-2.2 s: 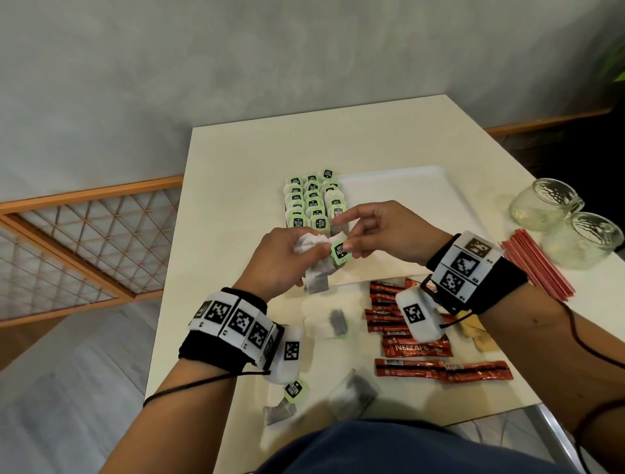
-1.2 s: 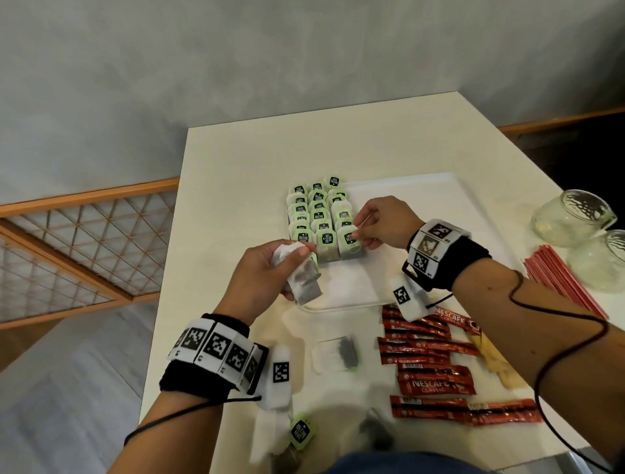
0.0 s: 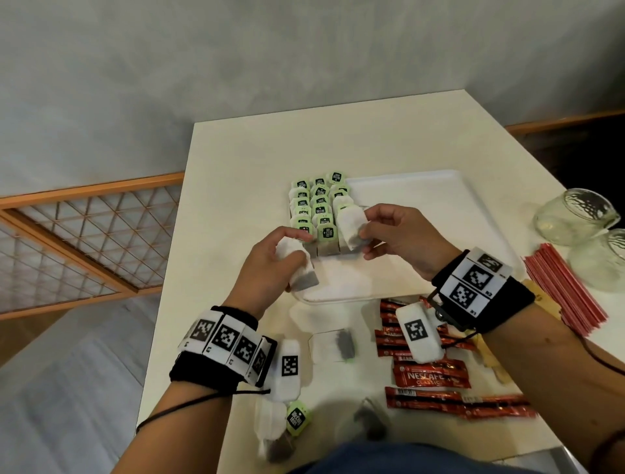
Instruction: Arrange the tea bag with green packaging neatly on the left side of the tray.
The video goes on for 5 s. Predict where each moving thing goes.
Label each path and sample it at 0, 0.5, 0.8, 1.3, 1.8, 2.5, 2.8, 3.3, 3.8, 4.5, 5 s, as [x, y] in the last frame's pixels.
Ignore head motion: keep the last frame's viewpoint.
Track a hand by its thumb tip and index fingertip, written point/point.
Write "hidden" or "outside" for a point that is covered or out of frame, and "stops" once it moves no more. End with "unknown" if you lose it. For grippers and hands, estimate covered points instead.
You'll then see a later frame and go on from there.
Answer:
tea bag with green tag: [353, 228] [332, 247] [333, 242] [326, 253] [336, 249] [345, 277] [332, 249] [328, 249] stops
tea bag with green tag: hidden hidden hidden hidden hidden hidden hidden hidden [328, 251] [336, 238] [320, 241]
bunch of tea bags: [298, 264] [313, 241] [308, 253] [299, 258] [310, 261] [274, 261] [277, 262] [283, 260] [294, 248] [267, 253] [308, 252]
left hand: [304, 255]/[312, 239] [343, 221]/[332, 236] [323, 232]/[319, 236] [320, 241]/[315, 246] [326, 241]/[325, 244] [282, 238]/[291, 239] [286, 239]/[294, 244] [289, 235]/[299, 237] [300, 229]/[310, 223] [277, 235]/[279, 235] [331, 221]/[328, 224]
right hand: [360, 234]/[357, 226] [343, 247]/[331, 221] [362, 231]/[352, 213] [350, 246]/[341, 241] [340, 234]/[340, 233] [342, 266]/[345, 264] [332, 240]/[336, 236] [329, 235]/[337, 227] [327, 252]/[338, 252] [336, 233]/[345, 230] [327, 233]/[329, 232]

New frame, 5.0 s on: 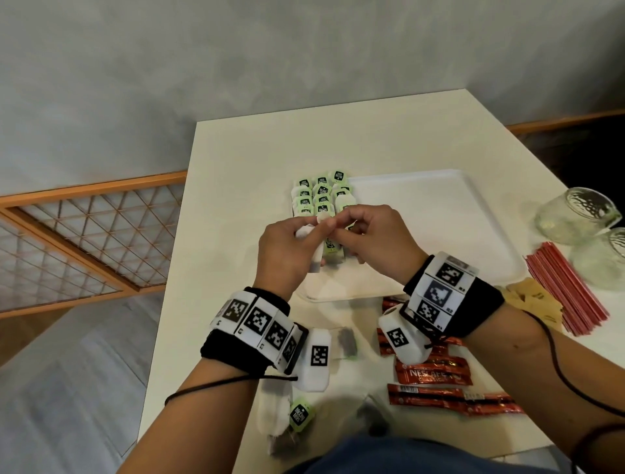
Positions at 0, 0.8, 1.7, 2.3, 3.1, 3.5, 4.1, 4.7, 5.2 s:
tea bag with green tag: [320, 237] [317, 246] [324, 250] [307, 254] hidden hidden hidden hidden hidden
tea bag with green tag: hidden hidden hidden hidden [309, 242] [322, 243] [332, 238] stops
bunch of tea bags: [309, 248] [289, 254] [298, 265] [263, 243] hidden hidden hidden hidden hidden
left hand: [331, 217]/[328, 220] [312, 230]/[310, 229] [315, 232]/[317, 237] [271, 210]/[280, 211] [301, 207]/[310, 188] [316, 213]/[310, 202] [328, 251]/[323, 231] [298, 237]/[321, 234] [324, 233]/[325, 241]
right hand: [328, 229]/[329, 229] [334, 243]/[329, 242] [326, 236]/[322, 227] [309, 247]/[313, 244] [318, 235]/[312, 226] [325, 237]/[334, 239] [337, 220]/[336, 225] [338, 223]/[346, 224] [342, 214]/[339, 220]

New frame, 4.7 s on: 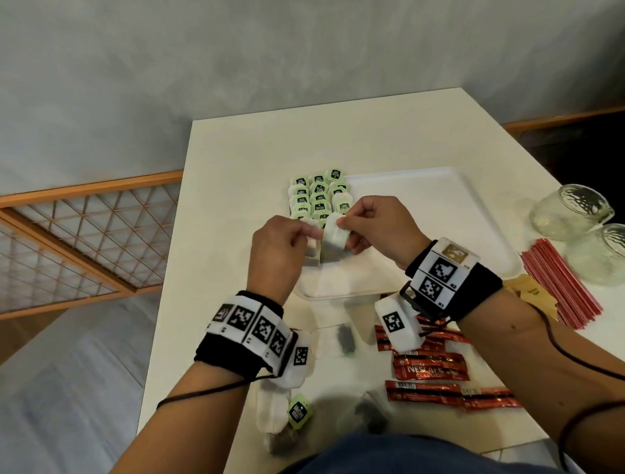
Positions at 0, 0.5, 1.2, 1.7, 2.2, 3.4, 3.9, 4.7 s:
tea bag with green tag: [334, 237] [332, 239] [361, 249] [352, 242] [353, 248] stops
tea bag with green tag: hidden hidden [296, 241] [288, 242] [315, 240] [331, 241] [347, 248] [342, 266]
left hand: [298, 237]/[321, 234] [324, 232]/[325, 241] [291, 224]/[300, 220] [278, 232]/[290, 223] [312, 240]/[301, 224] [323, 242]/[324, 240] [291, 238]/[295, 229] [309, 244]/[302, 233]
right hand: [338, 223]/[346, 224] [342, 214]/[339, 219] [362, 239]/[362, 236] [356, 236]/[359, 231] [336, 211]/[327, 213] [335, 237]/[328, 218] [350, 241]/[352, 236] [349, 261]/[343, 255]

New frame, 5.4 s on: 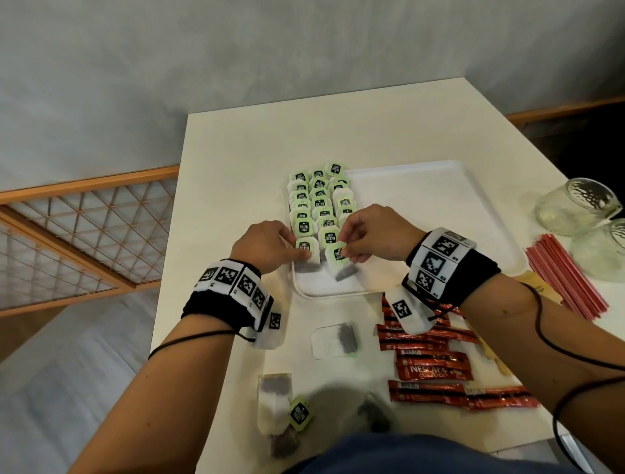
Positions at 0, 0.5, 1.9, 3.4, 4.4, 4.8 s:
tea bag with green tag: [340, 260] [334, 252] stops
tea bag with green tag: [367, 415] [367, 415] [367, 415] [367, 415] [362, 417] [361, 321]
tea bag with green tag: [335, 339] [335, 339] [354, 338] [332, 321] [317, 327] [316, 330]
tea bag with green tag: [274, 401] [274, 401] hidden [313, 320] [313, 329] [312, 333]
left hand: [310, 252]/[293, 243] [301, 240]/[288, 241] [329, 378]/[311, 314] [317, 316]/[320, 320] [328, 334]/[320, 326] [319, 325]/[318, 321]
right hand: [346, 253]/[343, 245] [341, 246]/[342, 238] [347, 346]/[347, 321] [349, 336]/[348, 335] [366, 429]/[363, 402] [375, 328]/[382, 322]

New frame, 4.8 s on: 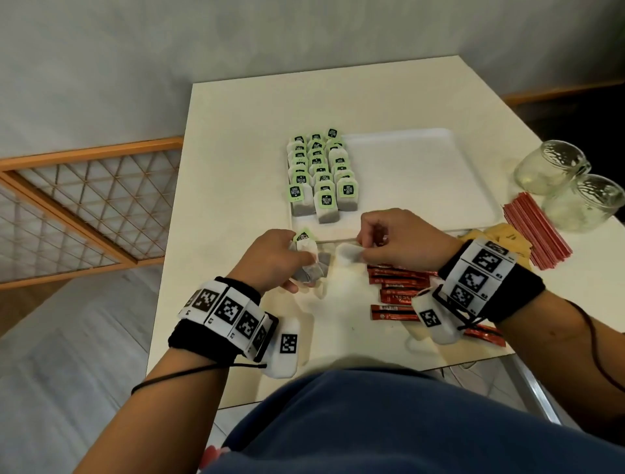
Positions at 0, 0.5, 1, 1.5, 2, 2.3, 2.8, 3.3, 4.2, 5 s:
tea bag with green tag: [350, 254] [327, 234] [336, 225] [333, 225] [329, 227] [335, 211] [302, 212] [303, 202] stops
tea bag with green tag: [310, 262] hidden hidden hidden hidden hidden hidden hidden [348, 208] [338, 204]
tea bag with green tag: [306, 266] [318, 238] [318, 234] [313, 234] [310, 235] [290, 240] [282, 245] [287, 228] [282, 221] [317, 222]
left hand: [312, 256]/[311, 255] [324, 217]/[329, 219] [326, 219]/[329, 219] [321, 219]/[326, 215] [321, 221]/[325, 213] [298, 230]/[289, 236] [290, 235]/[280, 242] [290, 215]/[287, 221] [286, 206]/[286, 213] [334, 200]/[327, 201]
right hand: [361, 257]/[367, 250] [337, 231]/[340, 229] [350, 204]/[344, 197] [343, 201]/[340, 203] [334, 211]/[328, 208] [343, 199]/[345, 199] [306, 197]/[306, 200] [307, 188]/[302, 188] [353, 210]/[353, 209] [337, 210]/[337, 209]

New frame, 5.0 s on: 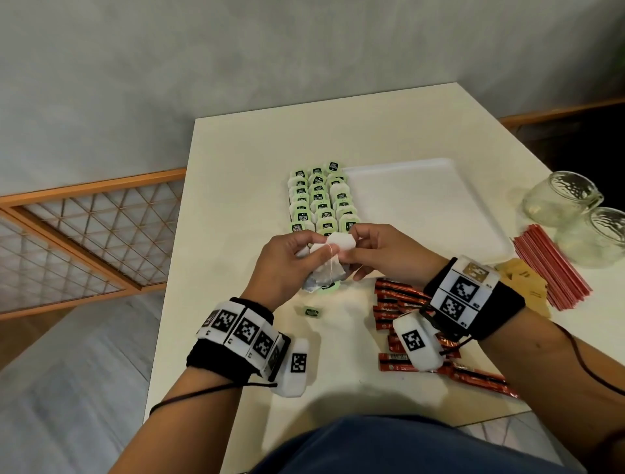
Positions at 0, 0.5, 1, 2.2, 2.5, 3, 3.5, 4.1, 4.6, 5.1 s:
tea bag with green tag: [341, 249] [341, 262] [335, 265] [362, 261] [355, 245] hidden hidden [350, 230] hidden hidden
tea bag with green tag: hidden hidden hidden hidden hidden hidden [329, 236] [327, 233] [316, 247] [324, 253]
tea bag with green tag: [319, 269] [318, 276] [313, 279] [291, 265] [286, 267] [302, 254] [289, 274] [303, 253] [290, 267] [298, 270]
left hand: [336, 246]/[330, 245] [334, 256]/[331, 259] [326, 257]/[327, 266] [299, 245]/[307, 245] [295, 246]/[302, 247] [301, 232]/[310, 232] [306, 242]/[305, 242] [317, 215]/[316, 222] [303, 234]/[304, 241] [312, 236]/[315, 242]
right hand: [340, 255]/[340, 252] [348, 243]/[327, 245] [345, 236]/[336, 230] [361, 250]/[359, 247] [356, 235]/[353, 231] [316, 239]/[319, 242] [337, 238]/[341, 235] [334, 295]/[325, 283] [333, 246]/[334, 245] [327, 241]/[321, 228]

